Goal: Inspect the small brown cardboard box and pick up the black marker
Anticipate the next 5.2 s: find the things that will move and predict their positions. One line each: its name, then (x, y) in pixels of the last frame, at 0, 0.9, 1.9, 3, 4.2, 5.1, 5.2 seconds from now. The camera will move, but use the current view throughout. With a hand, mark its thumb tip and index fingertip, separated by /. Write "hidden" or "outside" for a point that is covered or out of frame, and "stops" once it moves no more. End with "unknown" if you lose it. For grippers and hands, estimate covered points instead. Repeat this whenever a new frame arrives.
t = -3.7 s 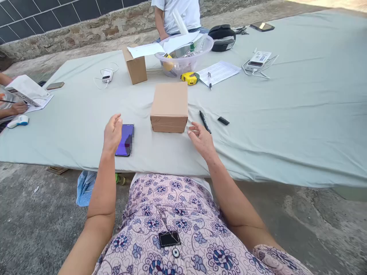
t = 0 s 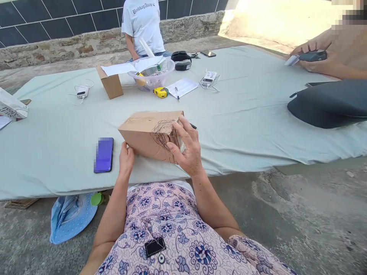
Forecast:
small brown cardboard box with black scribbles: (152, 135) (156, 130) (145, 142) (149, 133) (148, 132) (144, 136) (145, 137)
left hand: (131, 148)/(133, 144) (152, 141)/(147, 125) (115, 142)/(118, 134) (151, 147)/(128, 140) (131, 150)/(125, 144) (121, 145)/(120, 139) (121, 146)/(119, 140)
right hand: (170, 142)/(174, 122) (152, 148)/(148, 132) (165, 155)/(172, 122) (166, 144)/(162, 142) (168, 141)/(169, 127) (164, 151)/(175, 121) (166, 147)/(178, 120)

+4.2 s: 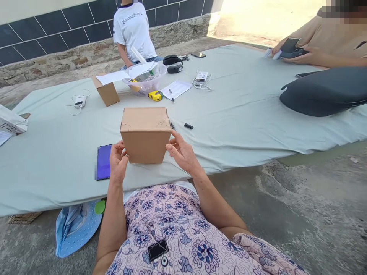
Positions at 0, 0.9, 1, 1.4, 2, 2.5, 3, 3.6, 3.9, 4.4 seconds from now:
small brown cardboard box with black scribbles: (146, 136) (142, 140) (143, 142) (148, 143) (144, 133) (149, 129) (147, 130) (151, 127) (151, 128) (149, 132)
left hand: (131, 155)/(124, 149) (120, 151)/(118, 146) (120, 152)/(118, 146) (125, 155)/(122, 147) (123, 150)/(121, 148) (129, 153)/(122, 143) (129, 156)/(123, 142) (127, 157)/(124, 146) (129, 152)/(126, 143) (116, 160)/(122, 138)
right hand: (165, 143)/(165, 130) (161, 153)/(170, 124) (163, 149)/(173, 122) (172, 143)/(171, 134) (161, 151)/(164, 131) (160, 148)/(173, 124) (171, 139)/(168, 128) (195, 128)/(169, 135) (182, 131)/(167, 136) (169, 146)/(162, 142)

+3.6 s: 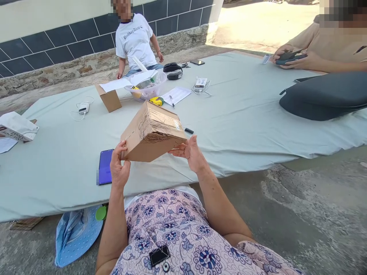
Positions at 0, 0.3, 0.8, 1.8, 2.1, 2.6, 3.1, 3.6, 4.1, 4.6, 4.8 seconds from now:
small brown cardboard box with black scribbles: (152, 132) (152, 133) (150, 137) (143, 135) (142, 138) (160, 146) (154, 140) (154, 140) (152, 142) (157, 142) (155, 140)
left hand: (129, 161)/(126, 150) (130, 156)/(128, 147) (118, 164)/(124, 143) (128, 159)/(131, 144) (132, 160)/(131, 146) (142, 176)/(132, 146) (143, 168)/(136, 144) (146, 173)/(125, 141) (136, 158)/(124, 141) (146, 171)/(129, 141) (151, 170)/(130, 141)
right hand: (194, 132)/(169, 140) (182, 136)/(168, 140) (169, 150)/(163, 147) (172, 154)/(167, 146) (168, 162)/(167, 148) (195, 138)/(181, 138) (178, 143)/(183, 121) (184, 139)/(185, 124) (180, 143)/(179, 129) (179, 145)/(181, 127) (180, 147)/(181, 126)

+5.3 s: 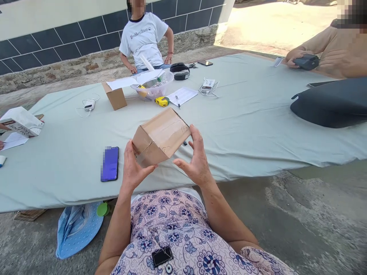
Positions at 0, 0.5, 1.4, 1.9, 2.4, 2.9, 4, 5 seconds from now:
small brown cardboard box with black scribbles: (161, 137) (162, 139) (171, 144) (175, 147) (172, 147) (170, 146) (156, 151) (145, 149)
left hand: (155, 164)/(131, 137) (154, 165)/(132, 138) (148, 149)/(156, 123) (153, 134)/(155, 126) (162, 135)/(158, 133) (166, 138)/(157, 133) (144, 138)/(145, 138) (144, 167)/(126, 150)
right hand: (172, 159)/(189, 124) (171, 159)/(192, 125) (172, 134)/(170, 121) (181, 132)/(180, 119) (176, 133)/(178, 130) (169, 135)/(178, 131) (166, 139)/(166, 135) (150, 143)/(156, 129)

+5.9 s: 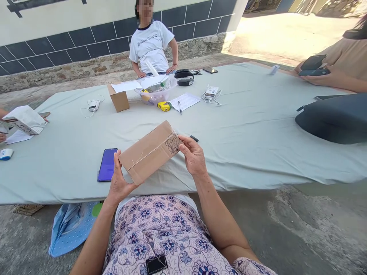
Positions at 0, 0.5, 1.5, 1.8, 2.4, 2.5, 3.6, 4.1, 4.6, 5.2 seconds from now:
left hand: (143, 180)/(113, 152) (141, 184)/(120, 150) (142, 167)/(130, 147) (143, 162)/(133, 152) (147, 169)/(128, 149) (144, 169)/(126, 150) (140, 167)/(124, 150) (137, 164)/(127, 157) (137, 159)/(125, 154) (137, 163)/(122, 153)
right hand: (178, 144)/(177, 137) (182, 152)/(185, 143) (186, 152)/(185, 158) (177, 155)/(181, 149) (171, 160)/(180, 151) (174, 159)/(179, 153) (172, 161)/(177, 159) (171, 160)/(176, 153) (164, 159)/(178, 143) (169, 158)/(178, 144)

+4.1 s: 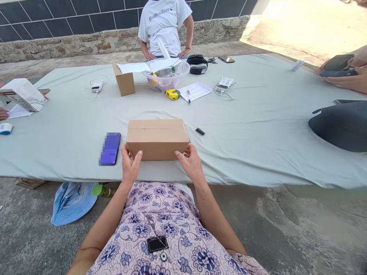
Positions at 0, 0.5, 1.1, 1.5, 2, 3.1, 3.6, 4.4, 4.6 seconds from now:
small brown cardboard box with black scribbles: (158, 139) (158, 141) (156, 140) (158, 144) (154, 143) (146, 142) (146, 146) stops
left hand: (140, 151)/(131, 143) (142, 146)/(129, 139) (140, 150)/(126, 138) (142, 154)/(129, 143) (139, 148)/(125, 145) (129, 143)/(116, 141) (124, 147)/(116, 139) (121, 133)/(135, 135) (126, 135)/(136, 136)
right hand: (176, 150)/(181, 143) (170, 148)/(185, 133) (174, 148)/(186, 134) (180, 145)/(188, 140) (180, 146)/(184, 142) (164, 159)/(171, 164) (176, 147)/(183, 156) (174, 147)/(170, 143) (173, 147)/(171, 145)

